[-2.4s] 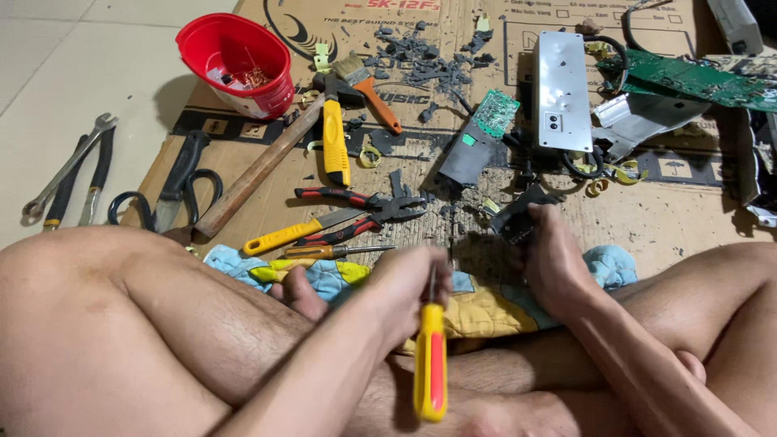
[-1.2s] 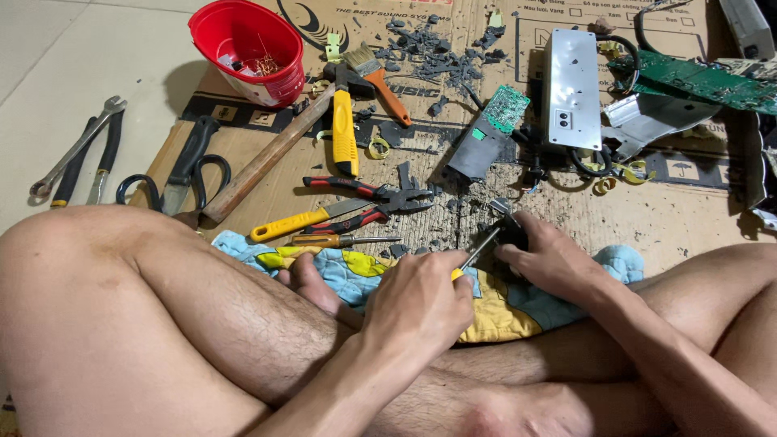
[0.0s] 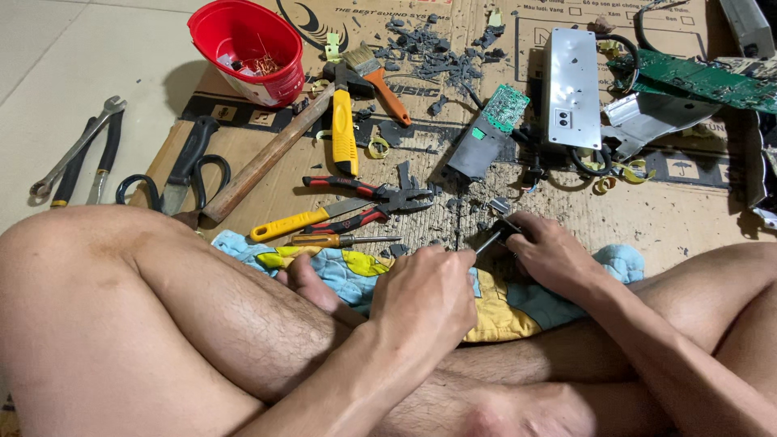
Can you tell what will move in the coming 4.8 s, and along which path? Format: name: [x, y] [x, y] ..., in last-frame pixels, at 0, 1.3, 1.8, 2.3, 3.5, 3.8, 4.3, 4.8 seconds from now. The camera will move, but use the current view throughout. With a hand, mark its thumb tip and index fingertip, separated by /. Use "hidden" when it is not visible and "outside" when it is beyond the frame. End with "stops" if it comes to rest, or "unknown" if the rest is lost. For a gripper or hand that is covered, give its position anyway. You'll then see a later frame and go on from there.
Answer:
yellow and red screwdriver: [466, 257] [459, 261] [456, 271] [444, 269] [438, 256] [443, 253] [436, 271] [432, 271]
left hand: [463, 291]/[474, 277] [461, 283]/[441, 266] [481, 282]/[450, 287] [461, 275]/[440, 281] [447, 262]/[426, 277] [451, 261]/[435, 283] [450, 274]/[436, 290] [441, 275]/[433, 275]
right hand: [513, 236]/[500, 228] [513, 243]/[501, 235] [513, 240]/[498, 232] [513, 231]/[506, 238] [503, 228]/[506, 250] [513, 213]/[511, 244] [508, 213]/[506, 241] [506, 210]/[501, 246]

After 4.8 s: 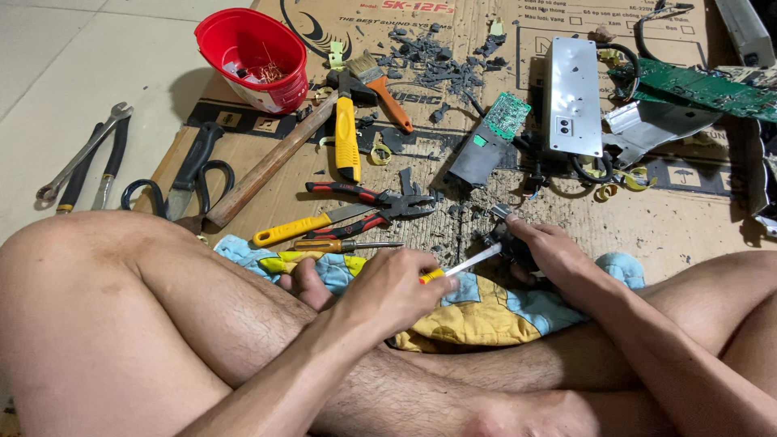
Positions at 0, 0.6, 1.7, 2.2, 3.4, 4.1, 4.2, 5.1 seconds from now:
yellow and red screwdriver: [432, 277] [414, 262] [409, 258] [419, 258] [317, 221] [322, 196] stops
small amber-handled screwdriver: [345, 245] [345, 245] [345, 245] [345, 245] [345, 245] [428, 230] [446, 237] hidden
black potted circuit board piece: [516, 248] [502, 258] [494, 244] [499, 242] [496, 225] [480, 244] stops
left hand: [441, 281]/[433, 281] [459, 236]/[459, 230] [290, 46]/[283, 50] [416, 252]/[403, 243] [338, 234]/[345, 213] [435, 237]/[434, 254] [457, 250]/[447, 269] [496, 349]/[454, 290]
right hand: [506, 216]/[502, 252] [504, 236]/[480, 249] [493, 242]/[480, 246] [488, 240]/[491, 248] [486, 217]/[487, 242] [485, 250]/[493, 250] [477, 254]/[486, 246] [475, 250]/[492, 266]

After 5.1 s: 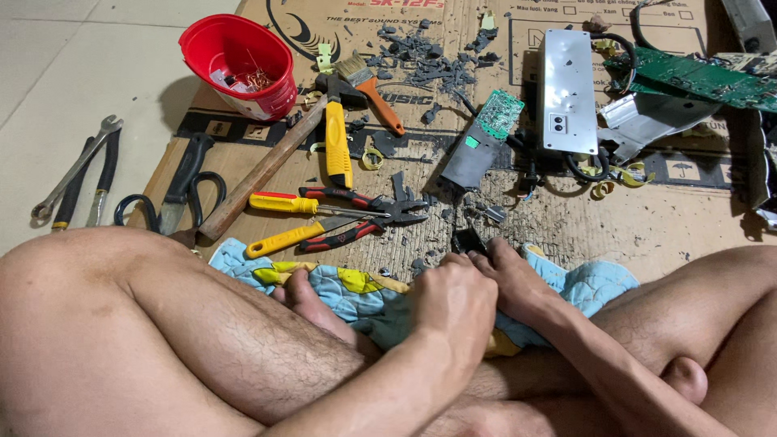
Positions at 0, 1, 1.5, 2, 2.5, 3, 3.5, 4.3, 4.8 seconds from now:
black potted circuit board piece: [470, 245] [477, 246] [477, 242] [477, 242] [478, 241] [471, 242] [476, 241] [468, 236] [484, 228]
left hand: [493, 355]/[449, 296] [450, 279]/[450, 284] [435, 265]/[433, 273] [437, 271]/[441, 285] [438, 267]/[439, 278] [452, 284]/[458, 282] [451, 261]/[458, 274] [428, 268]/[424, 253] [397, 243]/[401, 239]
right hand: [470, 253]/[488, 267] [466, 249]/[475, 261] [476, 246]/[478, 244] [479, 246]/[478, 250] [479, 244]/[479, 250] [483, 237]/[484, 249] [476, 245]/[483, 246] [475, 242]/[482, 254] [492, 233]/[496, 241]

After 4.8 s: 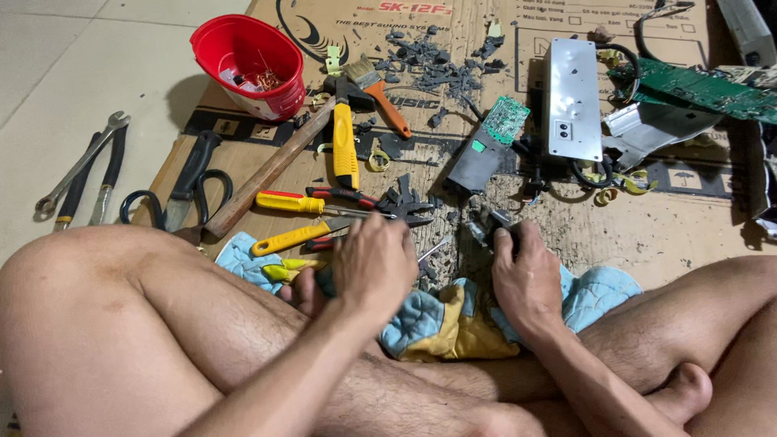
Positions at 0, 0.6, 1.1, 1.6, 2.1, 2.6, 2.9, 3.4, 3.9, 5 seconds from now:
small amber-handled screwdriver: [410, 267] [410, 269] [419, 264] [436, 280] [423, 274] [409, 268] [406, 268] [410, 270] [428, 286] hidden
small dark transformer: hidden hidden [464, 264] [452, 264] [455, 264] [449, 269] [444, 270] [464, 266] [470, 265] [464, 272]
left hand: [404, 244]/[407, 240] [399, 210]/[408, 204] [415, 277]/[415, 259] [432, 295]/[431, 276] [438, 310]/[447, 289] [418, 275]/[421, 264] [406, 273]/[413, 267] [413, 274]/[419, 267] [429, 299]/[432, 270] [446, 301]/[451, 285]
right hand: [498, 236]/[501, 244] [488, 240]/[491, 233] [462, 262]/[463, 253] [471, 258]/[465, 258] [474, 260]/[469, 261] [472, 254]/[473, 252] [447, 273]/[447, 268] [456, 265]/[486, 269] [472, 253]/[478, 270] [473, 273]/[481, 290]

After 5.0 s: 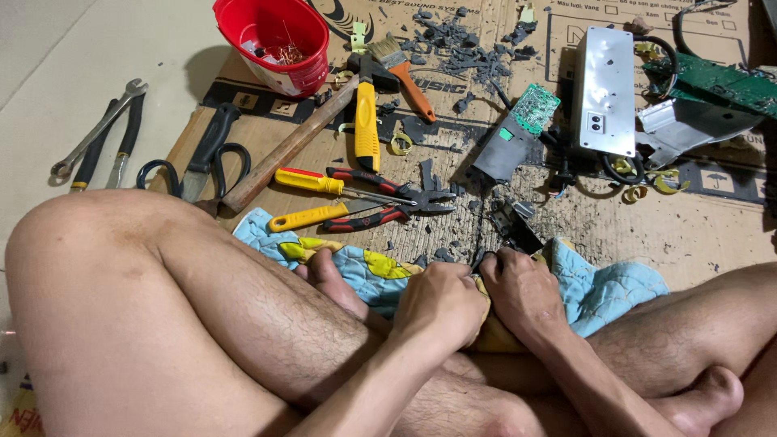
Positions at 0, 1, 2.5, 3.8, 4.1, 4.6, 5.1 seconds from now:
small amber-handled screwdriver: hidden [474, 278] [476, 277] [457, 278] [458, 265] stops
left hand: [466, 289]/[470, 273] [473, 286]/[481, 303] [472, 301]/[484, 306] [459, 288]/[460, 279] [452, 289]/[459, 265] [458, 285]/[460, 289] [456, 287]/[461, 268]
right hand: [491, 263]/[498, 281] [494, 261]/[502, 279] [495, 259]/[500, 279] [490, 254]/[505, 263] [479, 256]/[505, 265] [481, 262]/[489, 254] [480, 259]/[489, 258]

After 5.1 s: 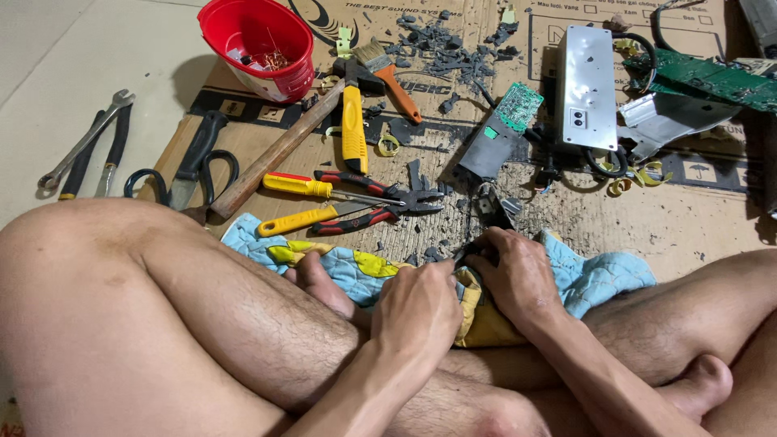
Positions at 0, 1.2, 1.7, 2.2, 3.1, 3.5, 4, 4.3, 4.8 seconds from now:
left hand: [446, 283]/[451, 265] [451, 271]/[467, 274] [453, 263]/[466, 264] [443, 275]/[443, 260] [446, 288]/[456, 279] [454, 275]/[464, 280] [450, 266]/[460, 269] [459, 280]/[465, 271] [454, 270]/[468, 267]

